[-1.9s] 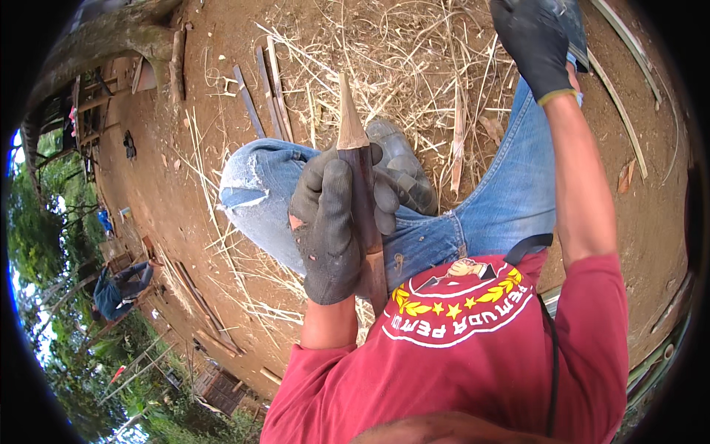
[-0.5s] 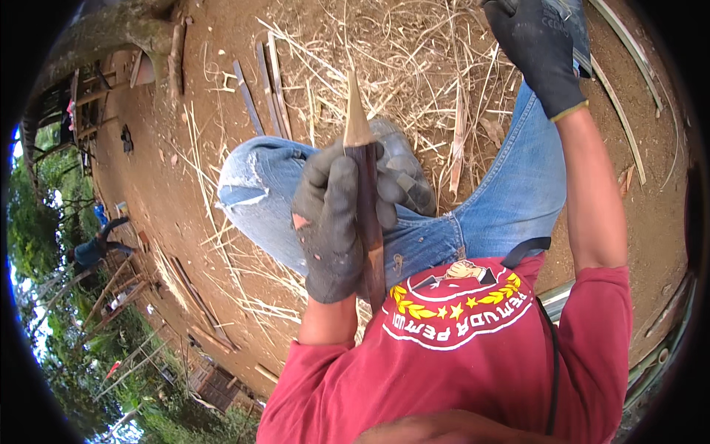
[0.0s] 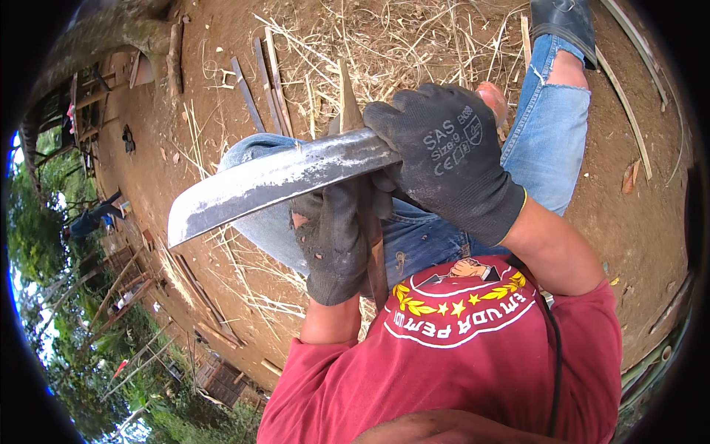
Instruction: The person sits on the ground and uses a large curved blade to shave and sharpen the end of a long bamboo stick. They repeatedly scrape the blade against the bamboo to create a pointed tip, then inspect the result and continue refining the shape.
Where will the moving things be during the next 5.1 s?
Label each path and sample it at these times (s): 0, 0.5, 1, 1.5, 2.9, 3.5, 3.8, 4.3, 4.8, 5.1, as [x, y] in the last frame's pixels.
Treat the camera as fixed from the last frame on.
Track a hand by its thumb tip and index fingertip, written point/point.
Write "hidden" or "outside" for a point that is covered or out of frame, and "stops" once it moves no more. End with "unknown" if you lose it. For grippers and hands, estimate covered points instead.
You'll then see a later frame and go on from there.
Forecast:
machete with wooden handle: [333, 159] [530, 60] [332, 173] [353, 131] [415, 1] outside [421, 33] [461, 50] [449, 25] [432, 30]
left hand: [339, 174]/[362, 145] [342, 154]/[371, 136] [308, 152]/[327, 139] [333, 160]/[365, 141] [340, 171]/[370, 141] [341, 178]/[377, 147] [348, 167]/[380, 146] [345, 169]/[385, 152] [344, 173]/[375, 143] [368, 165]/[383, 144]
right hand: [384, 142]/[383, 123] [439, 11]/[445, 7] [386, 159]/[392, 117] [405, 80]/[407, 62] [459, 34]/[473, 22] outside [372, 91]/[373, 73] outside [406, 74]/[383, 52] [374, 83]/[366, 75]

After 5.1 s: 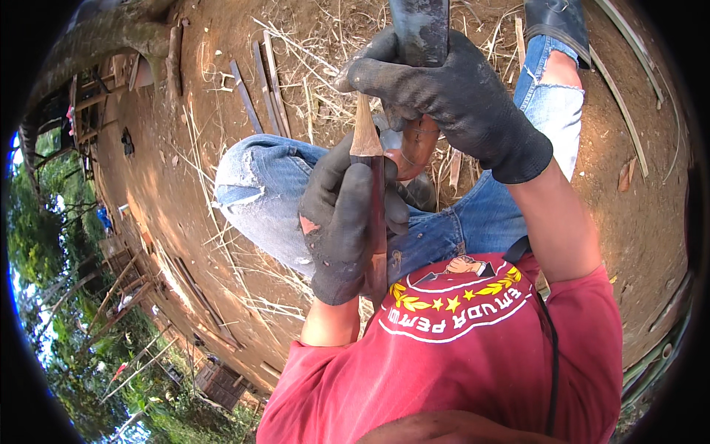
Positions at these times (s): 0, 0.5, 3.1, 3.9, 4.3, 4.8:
pointed bamboo stick: [375, 209] [377, 216] [357, 215] [370, 219] [375, 210] [371, 208]
machete with wooden handle: [422, 33] [474, 93] [330, 181] [327, 170] [345, 156] [383, 7]
left hand: [362, 163]/[377, 144] [369, 169]/[367, 135] [330, 180]/[334, 146] [361, 160]/[352, 121] [375, 155]/[355, 119] [369, 148]/[363, 115]
right hand: [367, 85]/[359, 78] [441, 12]/[433, 27] [385, 163]/[384, 137] [386, 156]/[389, 133] [396, 128]/[398, 111] [439, 20]/[434, 10]

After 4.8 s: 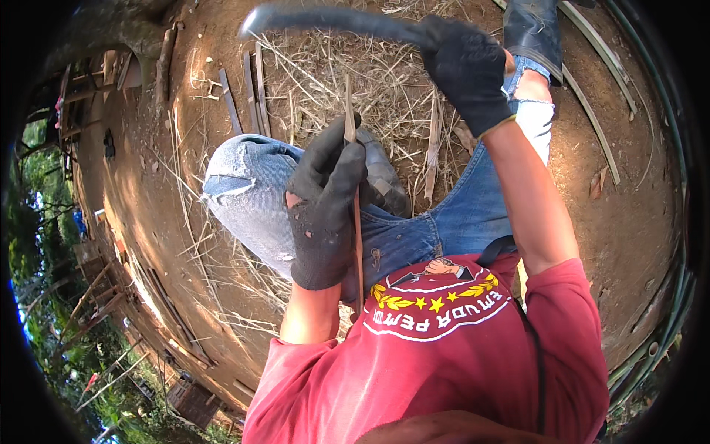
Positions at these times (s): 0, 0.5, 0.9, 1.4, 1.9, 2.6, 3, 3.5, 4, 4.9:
pointed bamboo stick: [356, 205] [369, 217] [366, 211] [349, 208] [350, 205] [360, 206] [356, 213] [327, 180] [323, 229] [355, 233]
machete with wooden handle: [377, 26] [341, 167] [373, 54] [327, 172] [377, 19] [351, 119] [459, 22] [444, 61] [432, 82] [431, 102]
left hand: [358, 147]/[352, 120] [380, 168]/[355, 130] [375, 153]/[362, 132] [340, 173]/[332, 129] [340, 155]/[348, 123] [360, 158]/[351, 134] [361, 171]/[339, 132] [347, 172]/[319, 139] [308, 145]/[330, 127] [267, 62]/[303, 62]
right hand: [425, 40]/[422, 31] [394, 156]/[391, 132] [424, 53]/[429, 44] [374, 166]/[374, 132] [425, 35]/[428, 19] [401, 101]/[399, 76] [446, 46]/[435, 48] [427, 75]/[434, 85] [433, 99]/[444, 101] [341, 232]/[339, 209]

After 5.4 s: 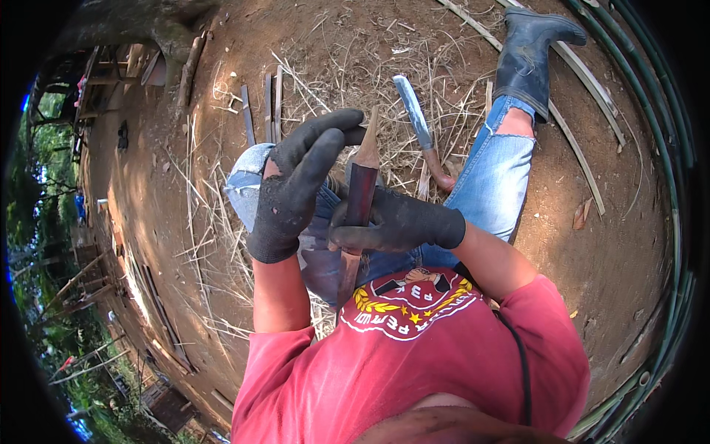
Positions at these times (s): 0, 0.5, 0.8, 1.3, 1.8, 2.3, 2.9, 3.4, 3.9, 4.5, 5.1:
pointed bamboo stick: [357, 211] [357, 201] [352, 203] [348, 200] [344, 205] [342, 203] [349, 209] stops
machete with wooden handle: [423, 133] [423, 133] [416, 118] [421, 121] [441, 122] [320, 168] [330, 164] [370, 83] [327, 172] [313, 174] [344, 132]
left hand: [334, 134]/[352, 116] [343, 164]/[378, 162] [333, 159]/[376, 147] [341, 162]/[363, 136] [357, 159]/[342, 138] [332, 161]/[357, 147] [350, 165]/[366, 166] [351, 157]/[356, 149] [350, 168]/[344, 139] [342, 165]/[348, 142] [347, 148]/[352, 142]
right hand: [337, 244]/[338, 241] [351, 238]/[330, 208] [414, 131]/[432, 126] [430, 142]/[440, 127] [434, 129]/[420, 118] [383, 164]/[375, 141] [375, 154]/[372, 137] [412, 101]/[417, 90] [370, 163]/[367, 143] [359, 170]/[359, 144] [381, 112]/[382, 99]

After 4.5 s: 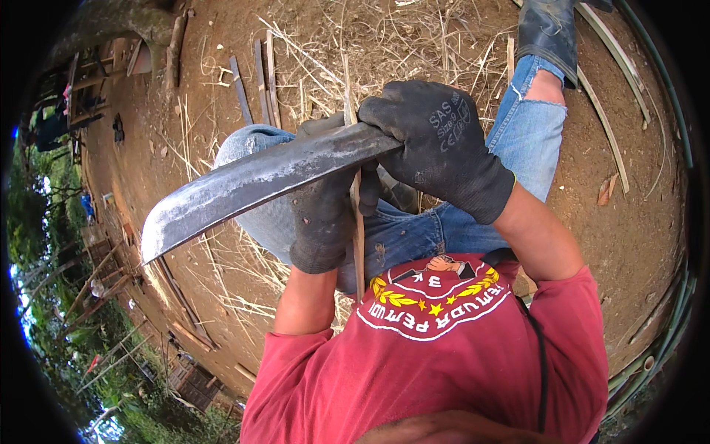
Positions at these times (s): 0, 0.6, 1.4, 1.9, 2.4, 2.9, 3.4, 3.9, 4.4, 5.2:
pointed bamboo stick: [356, 200] [356, 199] [361, 196] [357, 198] [326, 202] [345, 200] [347, 200] [355, 199] [333, 205] [305, 202]
machete with wooden handle: [311, 162] [347, 102] [330, 150] [382, 10] [424, 25] [310, 149] outside [319, 153] outside [459, 68]
left hand: [347, 147]/[352, 115] [352, 126]/[358, 116] [367, 145]/[365, 126] [353, 142]/[362, 129] [289, 168]/[345, 113] [329, 157]/[349, 129] [336, 156]/[346, 111] [363, 152]/[349, 111] [319, 164]/[338, 115] [258, 153]/[324, 113]
right hand: [370, 150]/[367, 117] [392, 74]/[393, 58] [384, 138]/[387, 113] [451, 22]/[451, 8] [427, 73]/[424, 61] [373, 136]/[372, 110] outside [385, 130]/[382, 106] outside [453, 77]/[449, 78]

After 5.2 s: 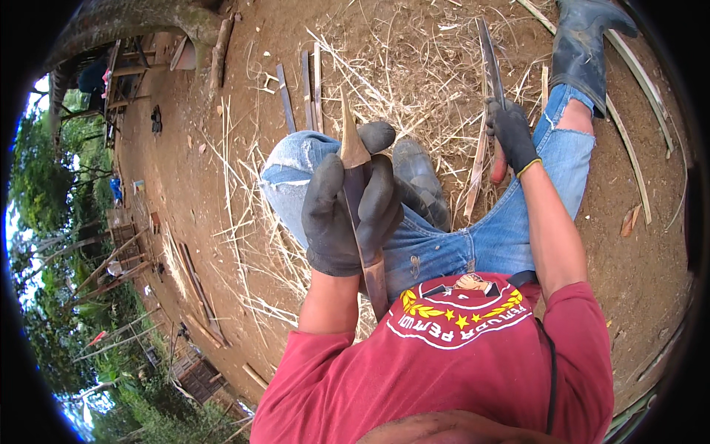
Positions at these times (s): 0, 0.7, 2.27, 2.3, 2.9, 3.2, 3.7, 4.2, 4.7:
pointed bamboo stick: [358, 205] [385, 207] [388, 206] [386, 204] [383, 211] [390, 212] [388, 210] [359, 206] [369, 172]
machete with wooden handle: [497, 94] [373, 161] [496, 13] [498, 15] [458, 59] [457, 45] [511, 89] [488, 108] [488, 108]
left hand: [320, 156]/[382, 128] [389, 166]/[378, 108] [385, 168]/[388, 119] [380, 167]/[383, 118] [351, 161]/[389, 114] [361, 160]/[400, 122] [381, 159]/[391, 117] [354, 73]/[369, 59] outside
right hand: [491, 104]/[487, 104] [425, 151]/[414, 118] [495, 14]/[507, 17] [501, 13]/[513, 13] [420, 94]/[407, 84] [413, 69]/[407, 52] [499, 89]/[517, 78] [428, 148]/[417, 138] [373, 230]/[367, 220]

